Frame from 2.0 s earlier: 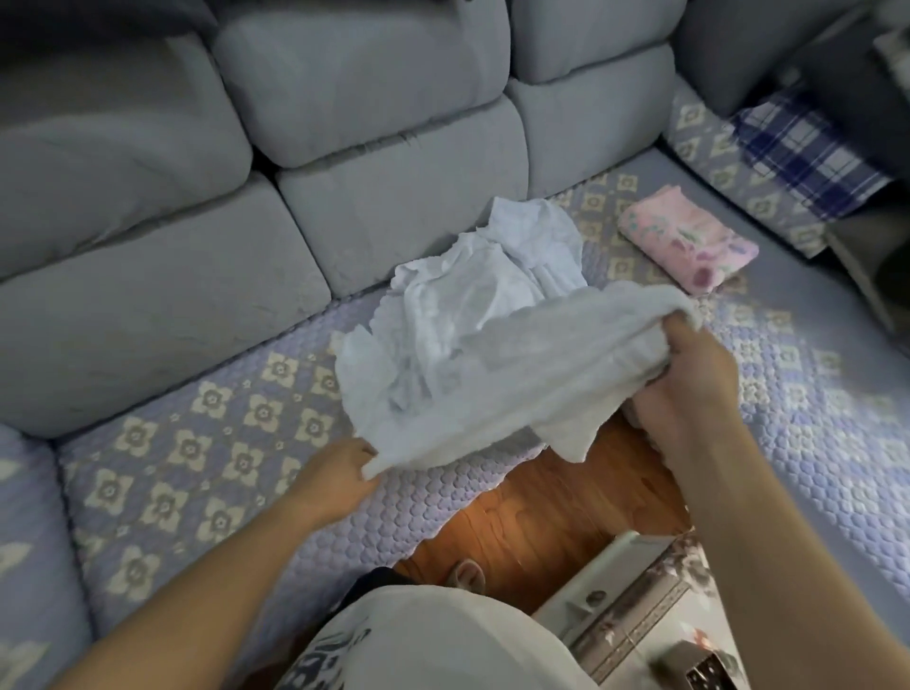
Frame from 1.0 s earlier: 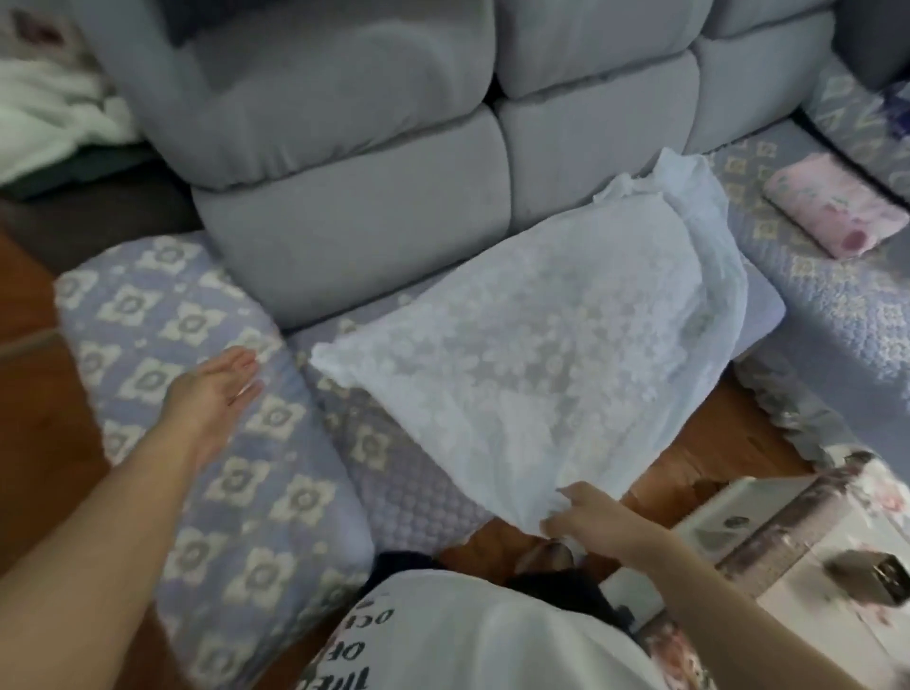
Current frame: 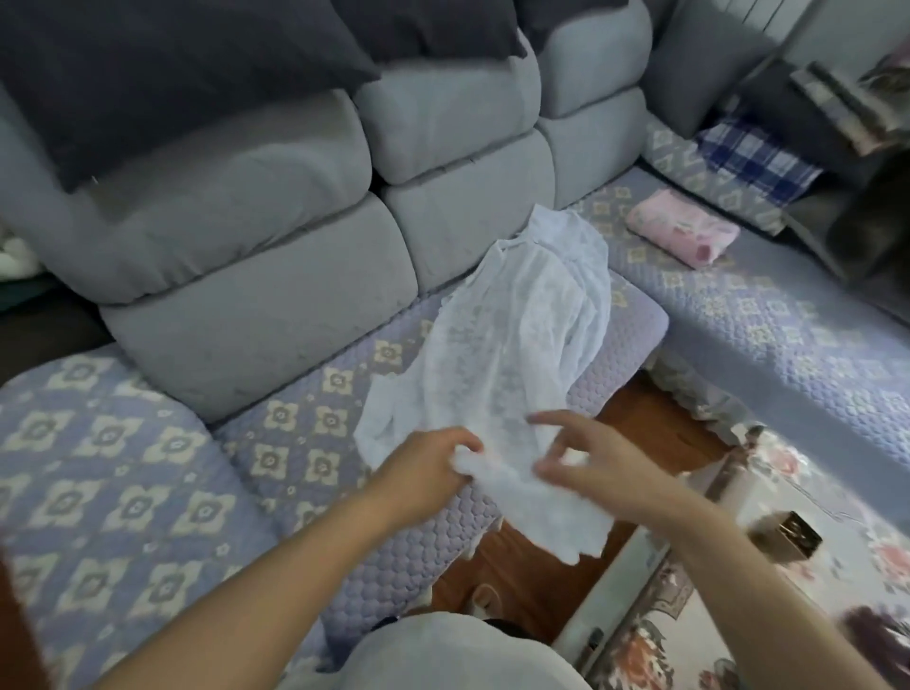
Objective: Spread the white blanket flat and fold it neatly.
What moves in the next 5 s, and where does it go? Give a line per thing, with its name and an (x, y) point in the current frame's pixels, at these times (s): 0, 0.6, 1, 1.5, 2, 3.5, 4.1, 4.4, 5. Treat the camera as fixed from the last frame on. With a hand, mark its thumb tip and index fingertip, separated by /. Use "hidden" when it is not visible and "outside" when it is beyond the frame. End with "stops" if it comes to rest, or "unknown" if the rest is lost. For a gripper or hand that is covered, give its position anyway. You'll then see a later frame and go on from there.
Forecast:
white lace blanket: (505, 370) (592, 293) (550, 310) (313, 383) (217, 458) (337, 444) (337, 444) (337, 444) (526, 318)
left hand: (469, 463)/(483, 451) (516, 418)/(515, 410) (313, 386)/(310, 391) (77, 339)/(74, 327) outside (433, 454)/(436, 459) (555, 300)/(559, 303) (566, 321)/(573, 314) (600, 368)/(598, 371)
right hand: (526, 467)/(516, 428) (676, 245)/(654, 237) (743, 243)/(729, 253) (362, 589)/(378, 587) outside (599, 398)/(598, 408) (631, 284)/(626, 291) (547, 270)/(540, 274) (681, 292)/(682, 299)

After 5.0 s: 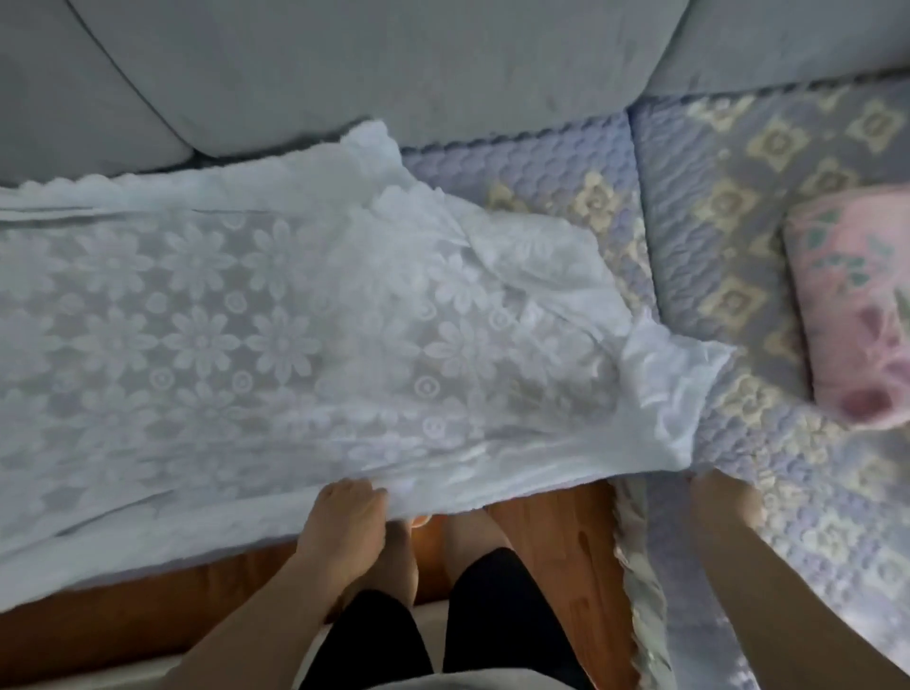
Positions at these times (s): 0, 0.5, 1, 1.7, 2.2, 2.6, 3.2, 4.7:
white lace blanket: (306, 349) (344, 353) (406, 396) (480, 381) (595, 323) (719, 265) (595, 284) (764, 660)
left hand: (373, 523)/(377, 516) (395, 487)/(405, 447) (400, 595)/(404, 590) (509, 283)/(522, 212) (730, 52)/(714, 66) outside (636, 401)/(650, 371) outside
right hand: (691, 474)/(688, 479) (657, 390)/(673, 376) (802, 600)/(799, 610) (639, 304)/(624, 302) (829, 315)/(810, 319) outside (702, 457)/(706, 455) outside

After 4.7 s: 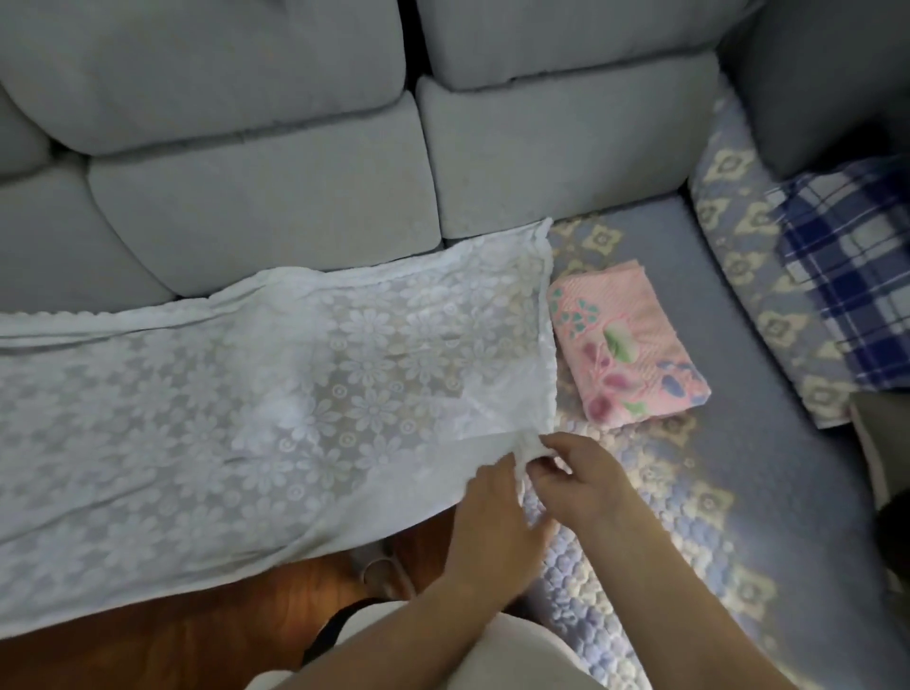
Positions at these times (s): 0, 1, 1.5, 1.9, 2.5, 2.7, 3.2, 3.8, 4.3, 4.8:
white lace blanket: (270, 420) (344, 439) (380, 434) (231, 448) outside outside outside outside outside outside
left hand: (552, 506)/(528, 461) (624, 563)/(611, 577) (611, 577)/(605, 580) (443, 541)/(435, 526) outside outside outside outside outside outside
right hand: (543, 426)/(555, 419) (701, 422)/(709, 420) (656, 447)/(628, 437) (466, 502)/(465, 508) (85, 440)/(87, 439) outside outside outside outside outside

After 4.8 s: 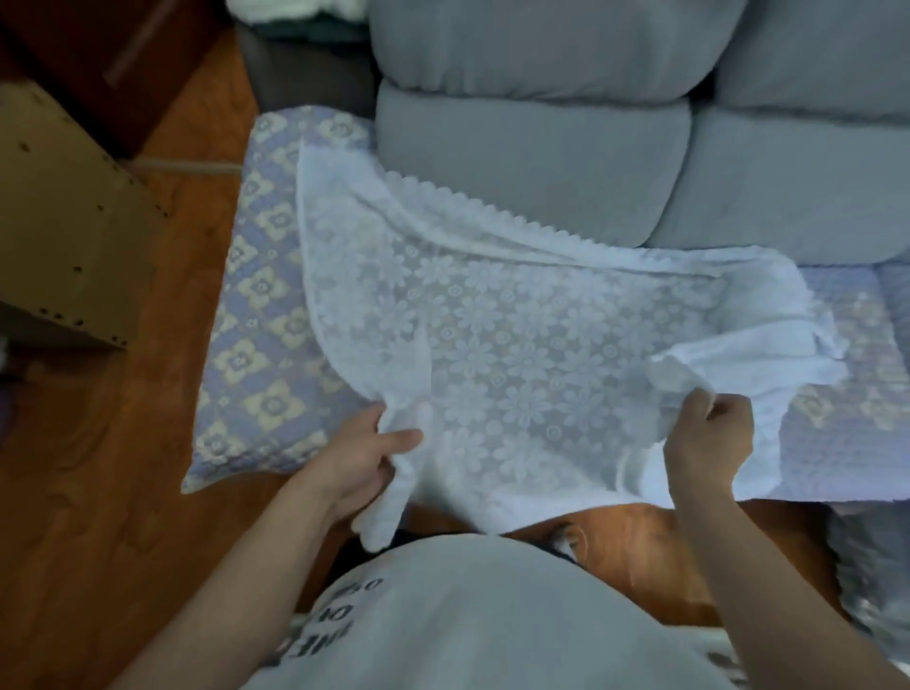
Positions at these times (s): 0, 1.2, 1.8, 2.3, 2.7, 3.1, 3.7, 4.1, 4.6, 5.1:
white lace blanket: (540, 363) (778, 290) (702, 272) (703, 224) (692, 268) (731, 278) (737, 241) (758, 276) (779, 284) (804, 305)
left hand: (423, 441)/(430, 416) (695, 270)/(728, 238) (679, 229)/(684, 197) (712, 262)/(745, 260) (666, 226)/(680, 260) (660, 246)/(658, 259) (701, 263)/(721, 295) (725, 253)/(714, 257) (820, 177)/(827, 167) outside
right hand: (708, 397)/(698, 413) (724, 328)/(711, 339) (728, 252)/(733, 308) (760, 200)/(748, 243) (738, 252)/(751, 233) outside (703, 287)/(699, 265) (765, 333)/(780, 282) (722, 276)/(795, 240) outside

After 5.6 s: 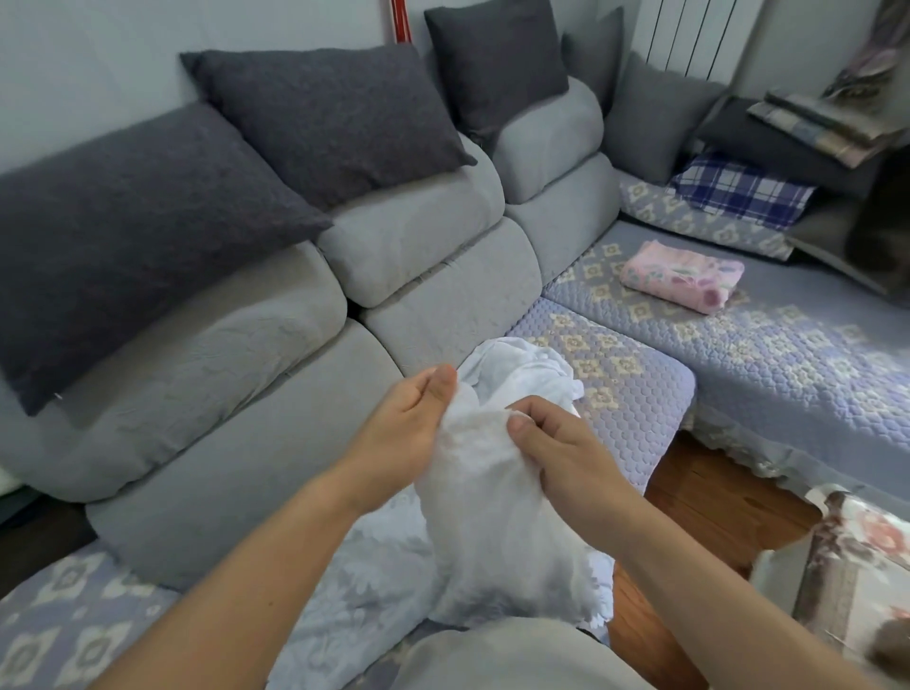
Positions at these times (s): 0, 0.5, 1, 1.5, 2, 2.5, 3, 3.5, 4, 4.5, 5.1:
white lace blanket: (476, 512) (471, 517) (465, 521) (469, 523) (513, 517) (471, 523) (481, 534) (474, 542) (469, 528) (455, 503) (483, 492)
left hand: (462, 366)/(454, 414) (454, 412)/(453, 416) (462, 436)/(458, 445) (475, 437)/(454, 431) (511, 463)/(499, 442) (448, 457)/(445, 428) (492, 436)/(472, 438) (450, 436)/(451, 432) (454, 418)/(460, 414) (437, 349)/(447, 360) (461, 292)/(461, 313)
right hand: (504, 415)/(509, 445) (504, 427)/(501, 436) (469, 446)/(479, 455) (473, 454)/(485, 443) (525, 364)/(546, 395) (520, 379)/(512, 394) (464, 429)/(489, 420) (467, 446)/(487, 470) (464, 439)/(469, 431) (493, 458)/(516, 468) (522, 403)/(525, 415)

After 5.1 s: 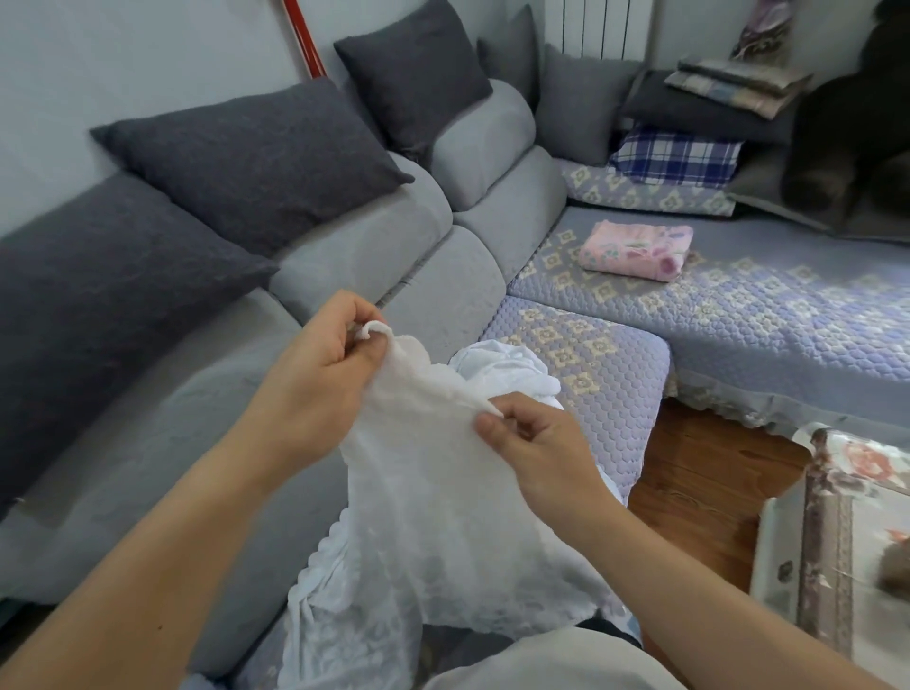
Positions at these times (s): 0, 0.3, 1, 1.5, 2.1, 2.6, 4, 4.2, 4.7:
white lace blanket: (441, 519) (440, 525) (430, 533) (432, 536) (442, 531) (446, 534) (459, 475) (460, 477) (462, 498)
left hand: (384, 326)/(386, 347) (388, 359)/(401, 371) (380, 378)/(385, 394) (409, 381)/(409, 397) (395, 382)/(395, 396) (449, 421)/(432, 413) (406, 306)/(413, 299) (391, 325)/(394, 329) (394, 364)/(401, 365)
right hand: (470, 419)/(473, 433) (482, 413)/(487, 421) (471, 440)/(486, 427) (442, 442)/(458, 451) (460, 425)/(465, 395) (449, 393)/(467, 382) (537, 336)/(538, 333) (535, 354)/(555, 362) (520, 423)/(521, 420)

